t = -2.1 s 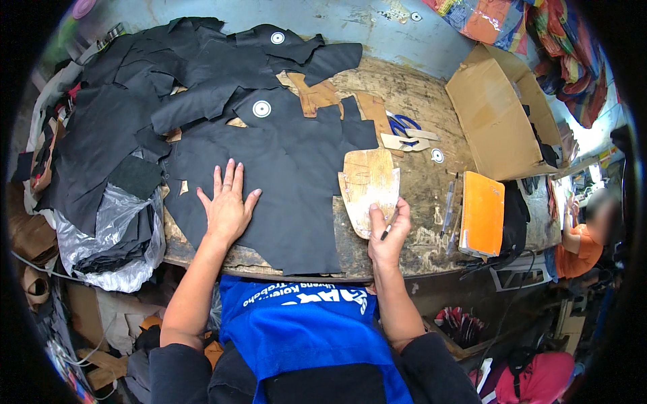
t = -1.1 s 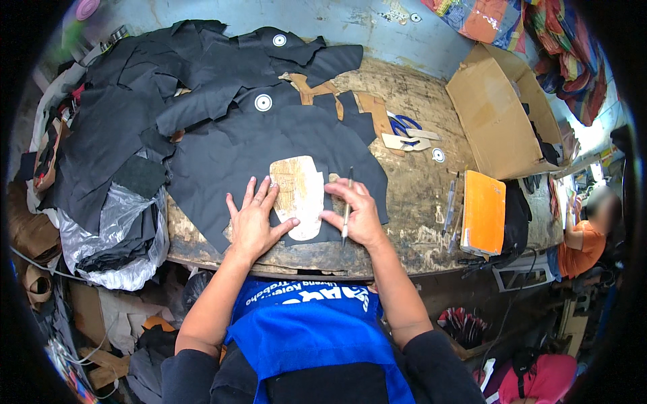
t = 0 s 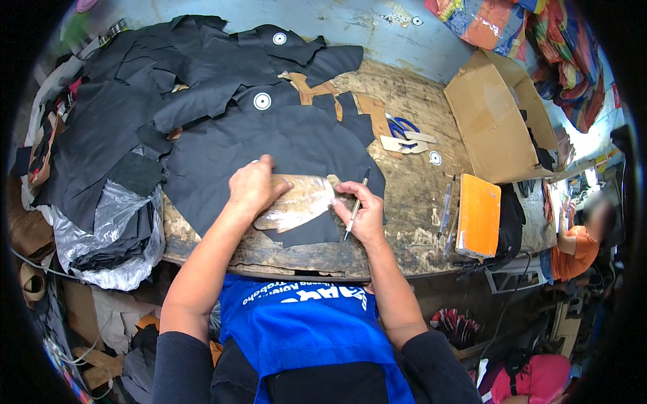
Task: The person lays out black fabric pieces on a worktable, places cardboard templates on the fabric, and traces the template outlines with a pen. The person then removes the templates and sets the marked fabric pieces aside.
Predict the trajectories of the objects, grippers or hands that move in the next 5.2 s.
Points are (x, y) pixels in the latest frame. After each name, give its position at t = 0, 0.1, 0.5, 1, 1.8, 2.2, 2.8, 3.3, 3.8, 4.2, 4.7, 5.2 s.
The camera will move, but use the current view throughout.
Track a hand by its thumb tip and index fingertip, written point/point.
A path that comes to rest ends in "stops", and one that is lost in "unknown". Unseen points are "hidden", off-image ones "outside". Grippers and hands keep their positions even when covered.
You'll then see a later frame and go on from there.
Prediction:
rounded cardboard template: (295, 202) (290, 197) (299, 205) (298, 200) (298, 200) (298, 201) (299, 203) (298, 195) (297, 189) (295, 185) (297, 192) (308, 196)
marking pen: (356, 207) (351, 207) (340, 198) (346, 202) (348, 204) (345, 205) (349, 203) (363, 204) (310, 178) (292, 186) (313, 136) (347, 198)
left hand: (288, 189)/(273, 166) (276, 186)/(257, 172) (283, 211)/(276, 180) (283, 204)/(285, 173) (284, 189)/(288, 169) (299, 170)/(308, 158) (303, 169)/(309, 157) (318, 211)/(313, 185) (323, 208)/(320, 188) (322, 203)/(317, 183) (322, 208)/(316, 183) (308, 207)/(318, 187)
right hand: (329, 207)/(337, 189) (324, 210)/(335, 192) (321, 201)/(327, 185) (327, 207)/(330, 188) (327, 211)/(329, 194) (326, 212)/(329, 195) (329, 210)/(330, 193) (343, 187)/(341, 178) (292, 189)/(290, 190) (279, 202)/(281, 199) (300, 144)/(305, 144) (326, 201)/(331, 203)

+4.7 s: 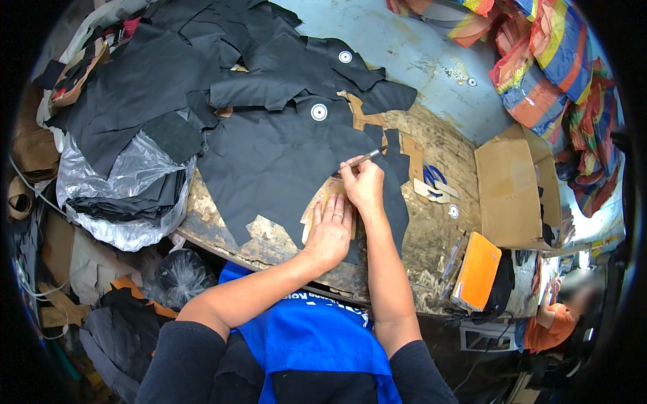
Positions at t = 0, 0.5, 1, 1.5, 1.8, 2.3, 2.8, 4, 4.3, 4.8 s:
rounded cardboard template: (326, 207) (335, 214) (332, 216) (331, 218) (331, 217) (331, 217) (333, 210) (333, 213) (332, 215) (331, 219)
marking pen: (358, 161) (374, 226) (375, 178) (383, 189) (380, 186) (358, 240) (330, 223) (328, 228) (328, 236) (359, 251)
left hand: (345, 229)/(346, 204) (333, 225)/(346, 208) (325, 229)/(344, 206) (315, 236)/(346, 207) (315, 236)/(345, 207) (315, 221)/(343, 204) (316, 210)/(342, 201) (312, 220)/(344, 205) (309, 221)/(345, 209) (311, 232)/(342, 206)
right hand: (345, 164)/(347, 166) (355, 223)/(357, 227) (361, 173)/(358, 176) (365, 182)/(363, 184) (363, 184)/(363, 187) (337, 240)/(337, 241) (311, 220)/(312, 219) (312, 227)/(314, 227) (310, 239)/(312, 238) (337, 252)/(338, 253)

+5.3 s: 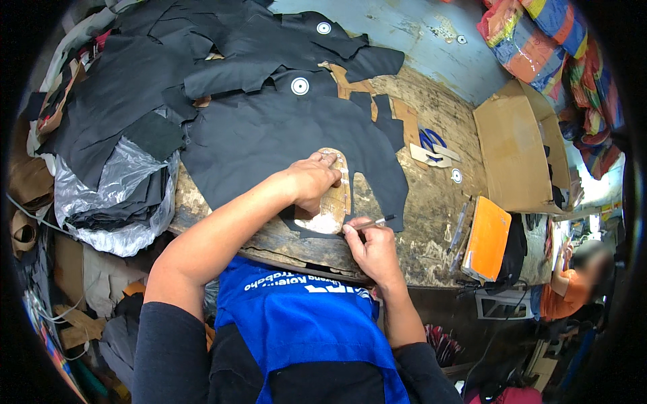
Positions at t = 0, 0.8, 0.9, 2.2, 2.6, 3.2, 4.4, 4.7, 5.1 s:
rounded cardboard template: (327, 197) (328, 195) (328, 194) (291, 161) (269, 138) (236, 147) (221, 155) (220, 169) (219, 173)
marking pen: (366, 225) (374, 204) (373, 202) (397, 183) (395, 216) (388, 186) (393, 218) (375, 220) (376, 221)
left hand: (309, 211)/(334, 181) (317, 215)/(333, 179) (317, 215)/(334, 179) (286, 191)/(278, 132) (260, 160)/(246, 112) (223, 159)/(200, 135) (217, 171)/(184, 133) (210, 186)/(188, 135) (211, 189)/(187, 144)
right hand: (347, 228)/(350, 227) (356, 207)/(358, 208) (356, 206)/(358, 208) (376, 172)/(371, 172) (373, 200)/(373, 196) (382, 160)/(386, 148) (369, 205)/(369, 206) (365, 201)/(376, 194) (368, 200)/(374, 199)

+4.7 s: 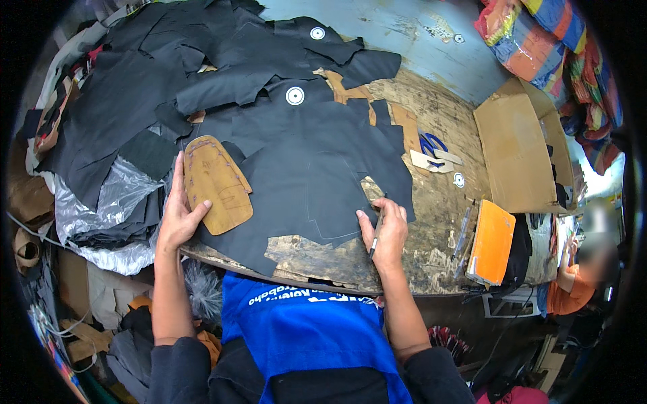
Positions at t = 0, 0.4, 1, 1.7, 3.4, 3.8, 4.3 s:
rounded cardboard template: (217, 185) (217, 189) (215, 189) (211, 190) (207, 196) (208, 193) (205, 202)
marking pen: (377, 230) (378, 232) (379, 233) (399, 251) (388, 233) (391, 228) (389, 243)
left hand: (208, 203)/(183, 152) (209, 205)/(183, 160) (209, 205)/(199, 171) (204, 205)/(195, 175) (199, 211)/(189, 182) (199, 209)/(189, 179) (195, 217)/(188, 188)
right hand: (366, 212)/(377, 204) (369, 211)/(375, 209) (371, 212)/(377, 211) (372, 227)/(372, 218) (357, 223)/(362, 228) (359, 223)/(363, 229) (368, 221)/(376, 216)

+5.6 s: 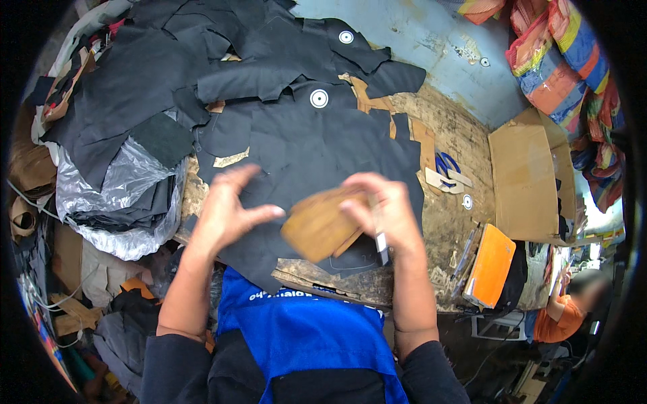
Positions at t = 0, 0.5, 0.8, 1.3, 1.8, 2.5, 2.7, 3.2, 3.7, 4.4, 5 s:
rounded cardboard template: (326, 222) (403, 176) (403, 176) (403, 176) hidden hidden hidden (403, 173) (445, 196) stops
marking pen: (379, 234) (414, 242) (424, 271) (405, 241) (443, 247) (481, 258) (455, 234) (422, 187) (367, 180) (447, 203) (397, 226)
black leather fabric piece: (301, 202) (305, 200) (336, 187) (324, 189) (332, 172) (354, 149) (316, 170) (301, 189) (302, 197) (313, 193) (308, 196)
left hand: (276, 214)/(256, 167) (333, 192)/(330, 167) (361, 153)/(342, 147) (265, 207)/(226, 186) (234, 189)/(231, 131) (217, 189)/(181, 119) (215, 200)/(199, 144) (226, 222)/(223, 186) (214, 207)/(214, 192) (164, 230)/(155, 179) (314, 230)/(325, 184)
right hand: (347, 208)/(350, 189) (394, 218)/(411, 205) (403, 241)/(413, 227) (386, 222)/(398, 213) (434, 201)/(449, 191) (474, 205)/(491, 202) (436, 194)/(445, 182) (418, 183)/(432, 171) (351, 164)/(374, 146) (395, 183)/(400, 161) (333, 212)/(409, 152)

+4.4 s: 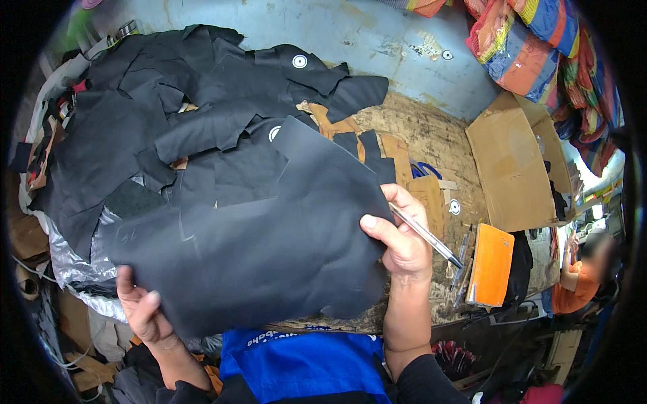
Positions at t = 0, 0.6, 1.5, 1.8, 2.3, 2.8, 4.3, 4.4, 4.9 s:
marking pen: (423, 232) (366, 272) (356, 266) (422, 247) (404, 281) (423, 249) (375, 339) (373, 339) (414, 198)
black leather fabric piece: (273, 252) (273, 252) (270, 269) (278, 270) (279, 270) (285, 273) (225, 247) (226, 247) (278, 228)
left hand: (148, 303)/(129, 257) (284, 287)/(285, 241) (298, 280)/(303, 233) (300, 287)/(302, 239) (302, 290)/(298, 244) (322, 295)/(317, 239) (111, 173)/(147, 139) (112, 167)/(148, 135) (194, 213)/(217, 210)
right hand: (362, 222)/(363, 196) (297, 268)/(366, 190) (291, 225)/(305, 195) (433, 201)/(400, 156) (328, 257)/(322, 246) (318, 228)/(338, 190) (284, 337)/(315, 278) (276, 338)/(307, 278) (392, 191)/(409, 183)

